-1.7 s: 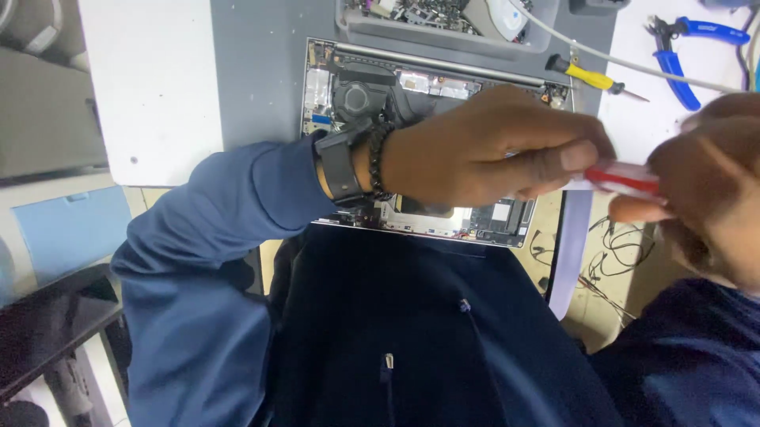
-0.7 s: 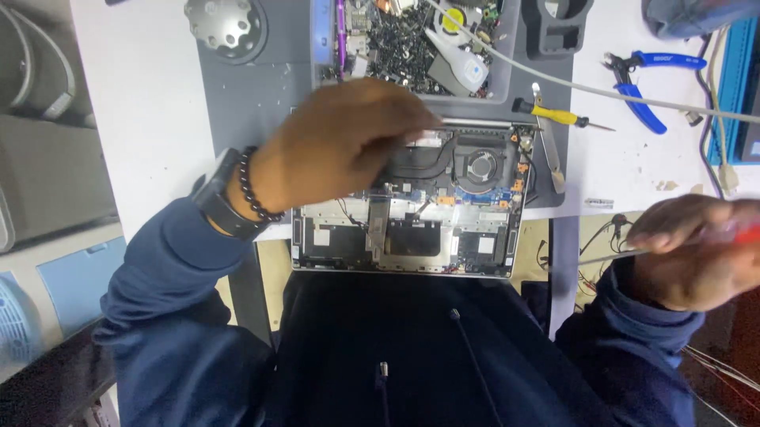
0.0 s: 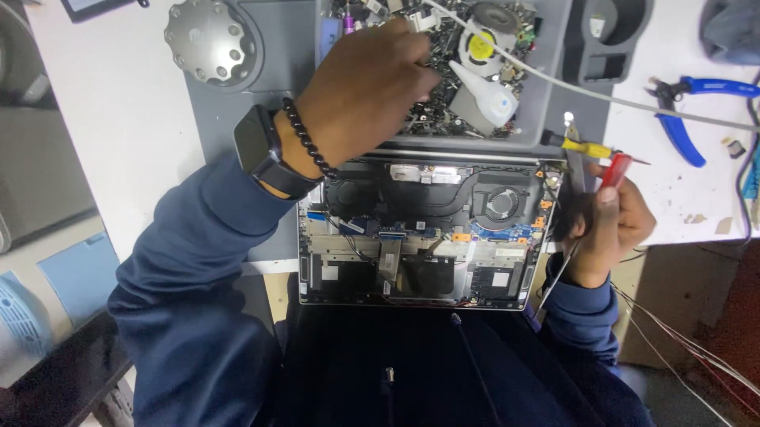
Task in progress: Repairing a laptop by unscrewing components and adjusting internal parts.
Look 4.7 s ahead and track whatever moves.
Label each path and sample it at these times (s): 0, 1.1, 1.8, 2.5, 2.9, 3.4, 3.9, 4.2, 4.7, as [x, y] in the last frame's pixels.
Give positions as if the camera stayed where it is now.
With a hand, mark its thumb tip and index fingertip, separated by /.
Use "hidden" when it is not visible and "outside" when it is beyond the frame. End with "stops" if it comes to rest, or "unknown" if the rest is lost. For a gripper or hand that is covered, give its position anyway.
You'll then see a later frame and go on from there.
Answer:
long red-handled screwdriver: [590, 219] [597, 210] [604, 203] [601, 203] [602, 201] [605, 199] [605, 201] [608, 203] [605, 208]
left hand: [405, 81]/[404, 90] [393, 39]/[408, 48] [434, 65]/[423, 86] [406, 52]/[407, 77] [443, 77]/[436, 76] [440, 95]/[431, 102] [443, 91]/[432, 97] [442, 89]/[417, 99] [457, 81]/[432, 87]
right hand: [611, 192]/[589, 181] [622, 188]/[598, 172] [629, 184]/[604, 174] stops

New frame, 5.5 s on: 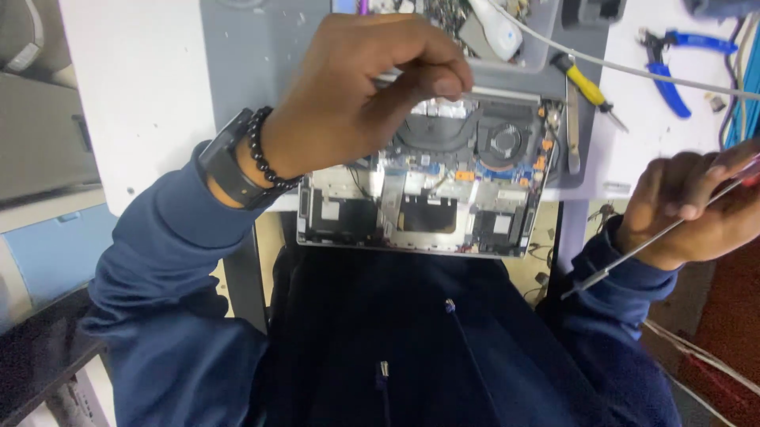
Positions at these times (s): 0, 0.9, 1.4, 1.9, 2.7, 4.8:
long red-handled screwdriver: [677, 223] [663, 280] [654, 268] [635, 286] [626, 271] hidden
left hand: [461, 76]/[464, 85] [520, 268]/[526, 261] [499, 237]/[508, 237] [496, 228]/[506, 232] [452, 218]/[466, 218] [495, 203]/[504, 180]
right hand: outside/[728, 168] [754, 303]/[737, 308] outside/[731, 312] [757, 355]/[712, 340] [751, 354]/[697, 315] unknown

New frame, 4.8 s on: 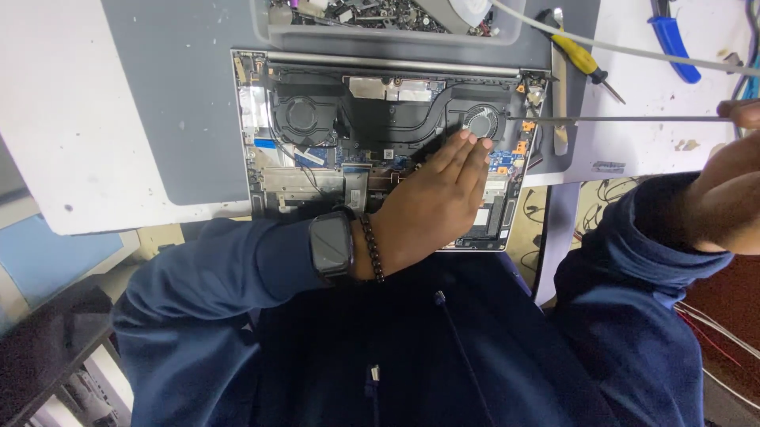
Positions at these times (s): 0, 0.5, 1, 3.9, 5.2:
long red-handled screwdriver: hidden hidden [655, 110] [734, 100] hidden
left hand: [479, 185]/[488, 157] [478, 185]/[491, 153] [480, 190]/[491, 152] [744, 161]/[742, 142] [542, 94]/[514, 109]

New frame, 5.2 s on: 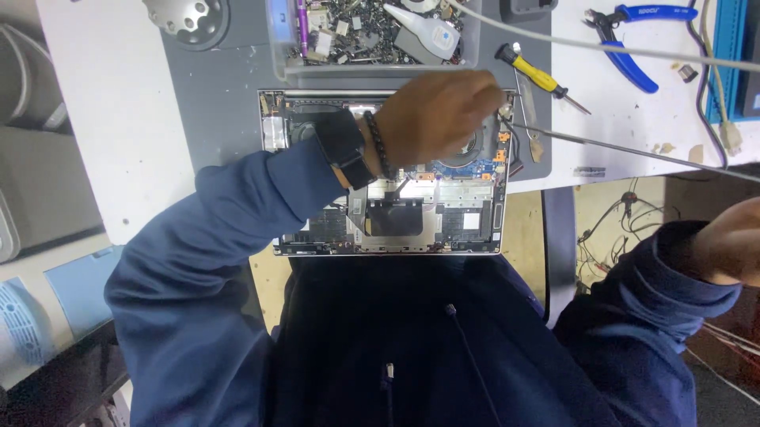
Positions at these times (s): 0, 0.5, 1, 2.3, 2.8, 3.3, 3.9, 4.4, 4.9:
long red-handled screwdriver: hidden hidden [706, 115] [625, 109] stops
black laptop cable with connector: [515, 142] [515, 142] [515, 142] [515, 153] [509, 136] [486, 139] [486, 139] [489, 144] [486, 149]
left hand: [496, 103]/[479, 120] [477, 52]/[471, 74] [505, 110]/[491, 122] [474, 104]/[494, 105] [463, 97]/[483, 97] [475, 113]/[461, 122] [476, 115]/[458, 131] [477, 131]/[460, 139] [457, 141]/[483, 130]

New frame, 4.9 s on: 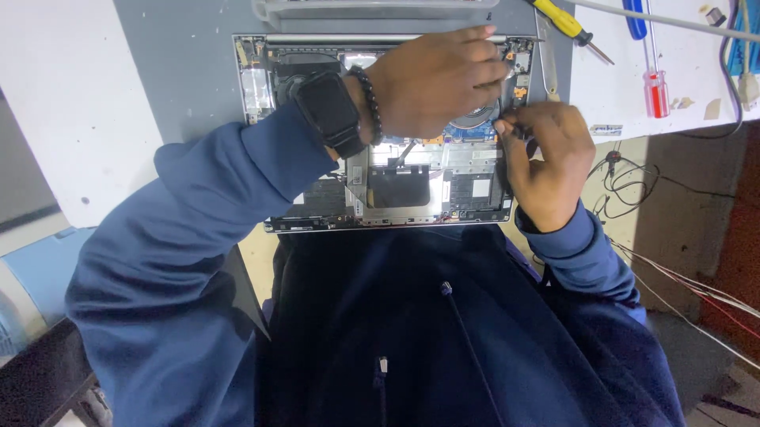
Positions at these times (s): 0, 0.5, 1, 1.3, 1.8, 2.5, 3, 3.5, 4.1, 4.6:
black laptop cable with connector: [502, 110] [496, 108] [492, 112] [493, 114] [497, 116] [493, 115] [485, 123] [472, 129] [483, 121] [485, 125]
left hand: [466, 102]/[496, 88] [473, 107]/[502, 92] [484, 112]/[490, 100] [481, 100]/[482, 103] [464, 104]/[494, 94] [467, 110]/[486, 103] [499, 103]/[497, 110] [490, 104]/[531, 90] [475, 101]/[493, 108] [466, 123]/[535, 77]
right hand: [507, 121]/[508, 121] [498, 120]/[498, 118] [494, 118]/[497, 124] [488, 129]/[495, 120] [483, 141]/[485, 135] [483, 139]/[485, 135] [478, 148]/[477, 132] [476, 150]/[471, 136] [481, 151]/[475, 142] [484, 134]/[491, 130]

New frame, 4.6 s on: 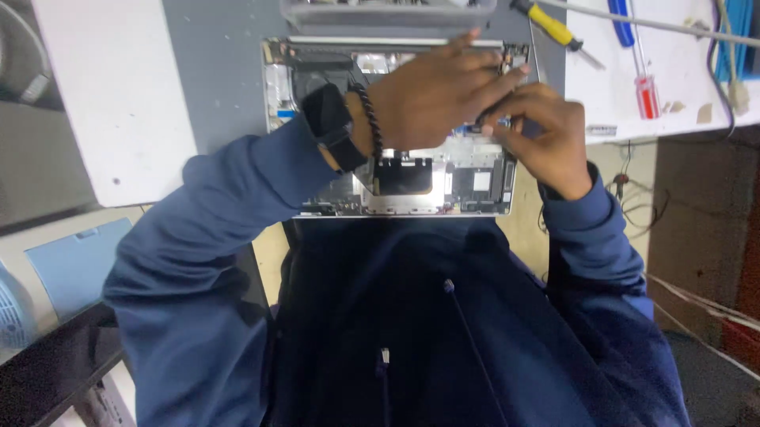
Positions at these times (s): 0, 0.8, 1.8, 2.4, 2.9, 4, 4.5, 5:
black laptop cable with connector: [483, 117] [492, 103] [476, 110] stops
left hand: [466, 116]/[527, 71] [449, 143]/[452, 151] [437, 154]/[465, 139] [436, 159]/[465, 139] [441, 156]/[463, 137] stops
right hand: [482, 125]/[489, 122] [488, 116]/[502, 96] [484, 111]/[468, 119] [478, 108]/[462, 118] [472, 111]/[462, 118] [476, 116]/[481, 103] [474, 117]/[482, 90] [476, 118]/[487, 94]

